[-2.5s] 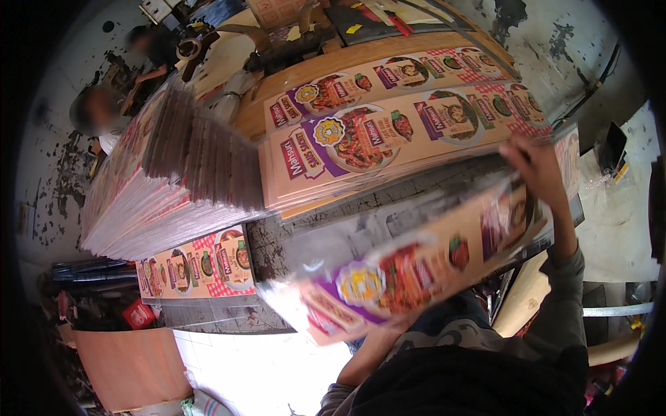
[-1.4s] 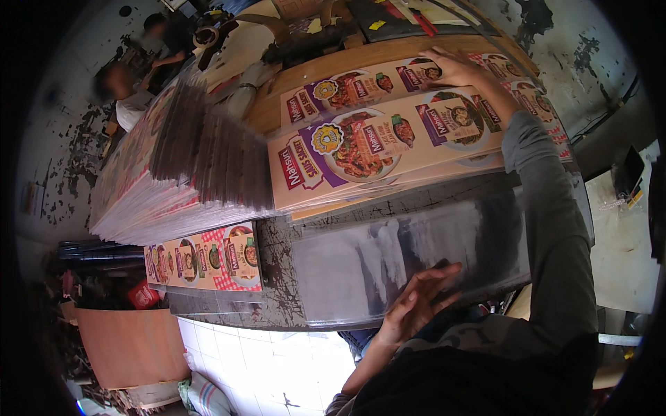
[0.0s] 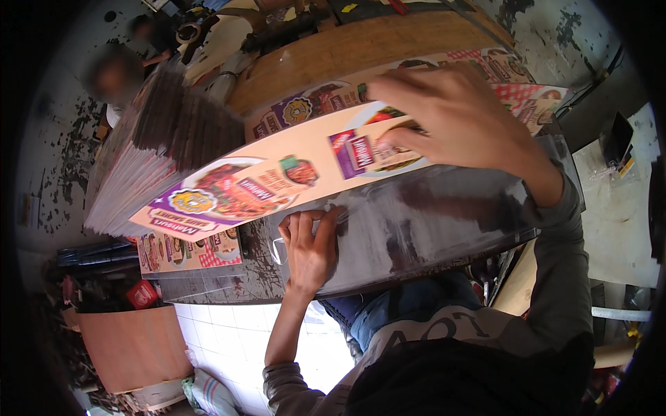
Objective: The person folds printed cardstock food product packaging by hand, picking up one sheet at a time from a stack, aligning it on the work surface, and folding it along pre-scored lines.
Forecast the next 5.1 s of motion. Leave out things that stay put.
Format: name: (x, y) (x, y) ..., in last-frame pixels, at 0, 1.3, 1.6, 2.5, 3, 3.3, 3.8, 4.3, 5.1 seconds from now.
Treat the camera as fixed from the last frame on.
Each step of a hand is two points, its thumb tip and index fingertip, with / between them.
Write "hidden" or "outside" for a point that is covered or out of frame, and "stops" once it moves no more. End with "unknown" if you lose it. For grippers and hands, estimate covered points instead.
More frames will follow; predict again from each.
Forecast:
long printed Mahsuri card: (325, 164) (423, 152) (421, 151) (423, 171) (417, 193) (415, 199) (412, 197) (410, 198) (412, 203)
clear plastic sleeve: (421, 227) (423, 245) (424, 245) (420, 248) (427, 256) (425, 248) stops
left hand: (333, 230)/(334, 208) (276, 240)/(267, 231) (268, 230)/(266, 217) (265, 230)/(263, 219) (262, 236)/(256, 224) (303, 236)/(276, 214) (347, 245)/(325, 198) (346, 246)/(328, 198) (345, 242)/(321, 191)
right hand: (394, 127)/(380, 98) (474, 150)/(471, 119) (470, 150)/(472, 120) (460, 163)/(471, 138) (463, 189)/(459, 145) (497, 207)/(501, 155) (487, 202)/(498, 141) (485, 204)/(493, 145) (488, 198)/(495, 148)

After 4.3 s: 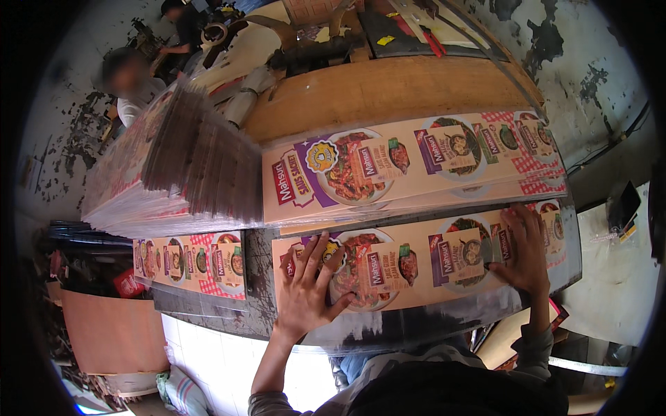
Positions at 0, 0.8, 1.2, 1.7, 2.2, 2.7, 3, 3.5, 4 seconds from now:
long printed Mahsuri card: (424, 262) (424, 266) (424, 276) (425, 297) (426, 297) (430, 281) (432, 286) (429, 290) (435, 291)
clear plastic sleeve: (425, 302) (424, 305) (424, 304) (424, 285) (426, 286) (429, 277) (431, 282) stops
left hand: (352, 295)/(341, 248) (352, 290)/(336, 240) (354, 294)/(330, 245) (345, 291)/(330, 269) (314, 291)/(296, 275) (305, 268)/(298, 264) (302, 269)/(297, 269) (285, 276)/(270, 274) (260, 306)/(248, 273)
right hand: (490, 268)/(509, 213) (494, 262)/(511, 216) (492, 261)/(511, 217) (492, 263)/(514, 228) (493, 259)/(514, 233) (496, 244)/(517, 221) (496, 244)/(518, 222) (493, 243)/(515, 223) (495, 238)/(517, 223)

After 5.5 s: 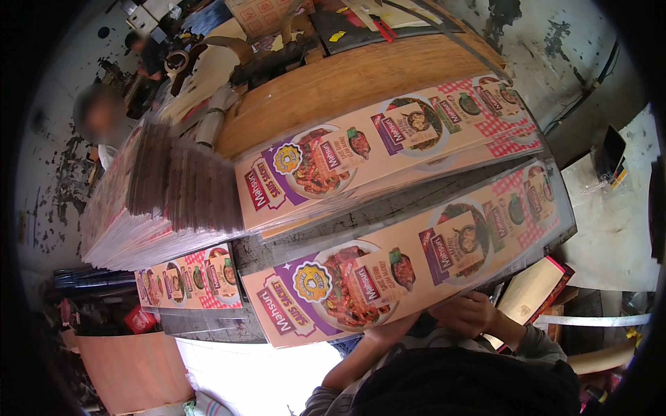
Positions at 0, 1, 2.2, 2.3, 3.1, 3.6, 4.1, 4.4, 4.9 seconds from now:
long printed Mahsuri card: (419, 263) (427, 266) (396, 140) (395, 140) (399, 156) (424, 176) (421, 178) (420, 173) (413, 194)
clear plastic sleeve: (419, 261) (427, 266) (396, 140) (395, 140) (399, 156) hidden hidden hidden hidden
stack of sleeved printed cards: (381, 159) (381, 159) (399, 150) (398, 150) (394, 147) (413, 155) (407, 154) (408, 149) (401, 157)
left hand: (422, 303)/(416, 276) (414, 301)/(415, 279) (248, 239)/(241, 224) (251, 239)/(242, 223) (275, 238)/(239, 228) (273, 236)/(243, 216) (202, 240)/(228, 204) (203, 205)/(227, 187) (226, 214)/(220, 174)
right hand: (439, 321)/(437, 313) (497, 272)/(506, 242) (495, 79)/(507, 97) (494, 81)/(506, 97) (527, 62)/(516, 74) (575, 109)/(553, 94) (566, 90)/(549, 83) (560, 90)/(551, 87) (568, 98)/(554, 90)

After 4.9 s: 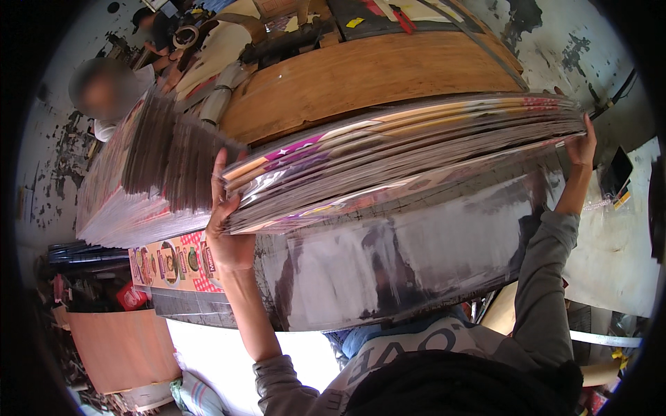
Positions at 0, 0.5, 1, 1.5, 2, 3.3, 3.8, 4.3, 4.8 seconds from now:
long printed Mahsuri card: (421, 191) (422, 182) (423, 171) (427, 164) (431, 157) (436, 162) (439, 165) (421, 168) (435, 171)
stack of sleeved printed cards: (414, 152) (416, 155) (416, 145) (417, 140) (418, 134) (427, 140) (427, 146) (418, 150) (428, 151)
left hand: (227, 197)/(222, 154) (221, 245)/(214, 162) (238, 199)/(229, 176) (275, 204)/(254, 185) (270, 192)/(222, 155) (244, 205)/(240, 168) (273, 207)/(242, 183) (237, 198)/(247, 175) (250, 203)/(248, 180)
right hand: (583, 114)/(569, 103) (590, 114)/(567, 103) (576, 96)/(558, 83) (561, 117)/(556, 111) (568, 127)/(560, 107) (580, 133)/(565, 99) (568, 127)/(568, 102) (603, 120)/(575, 90) (570, 130)/(566, 117)

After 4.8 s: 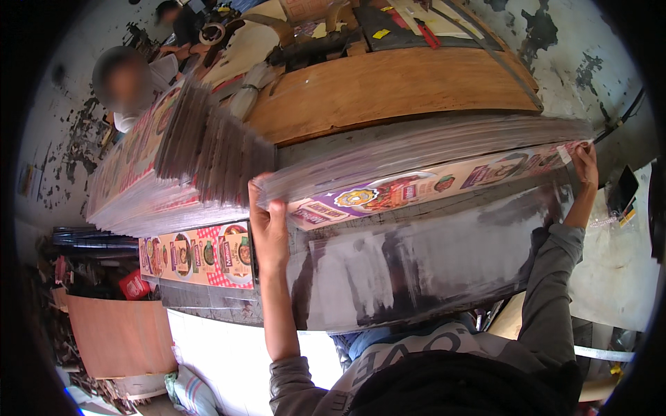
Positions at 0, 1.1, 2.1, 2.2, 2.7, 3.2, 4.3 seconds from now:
long printed Mahsuri card: (460, 181) (448, 169) stops
printed Mahsuri card in clear sleeve: (181, 256) (183, 258) (232, 293) (237, 279) (402, 240) (422, 218) (418, 219)
left hand: (280, 200)/(277, 178) (260, 289)/(239, 260) (370, 319)/(365, 311) (359, 320)/(338, 304) (273, 234)/(233, 208) (280, 234)/(255, 222) (283, 239)/(263, 234)
right hand: (581, 149)/(578, 136) (569, 111)/(571, 113) (347, 254)/(346, 232) (379, 236)/(372, 207) (600, 177)/(600, 161) (589, 173)/(597, 156) (615, 202)/(624, 180)

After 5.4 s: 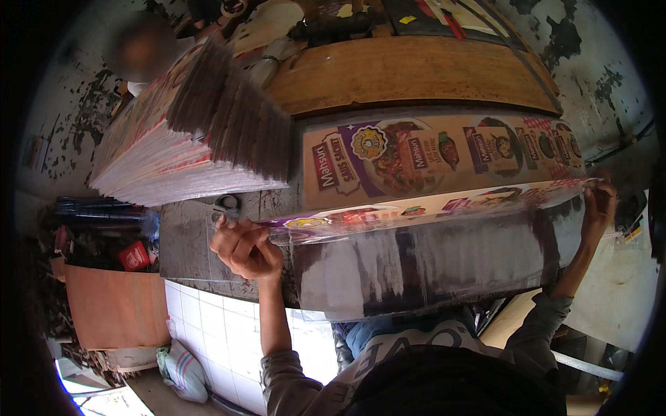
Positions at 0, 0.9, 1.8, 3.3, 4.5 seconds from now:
stack of sleeved printed cards: (462, 153) (462, 153) (462, 153) (475, 128) (468, 146)
printed Mahsuri card in clear sleeve: (435, 209) (431, 213) (459, 230) (480, 144) (468, 172)
left hand: (261, 230)/(254, 231) (251, 235)/(252, 238) (276, 229)/(254, 206) (303, 148)/(281, 120) (338, 170)/(297, 116)
right hand: (586, 190)/(597, 181) (594, 190)/(596, 187) (615, 181)/(612, 179) (604, 117)/(600, 114) (604, 181)/(600, 138)

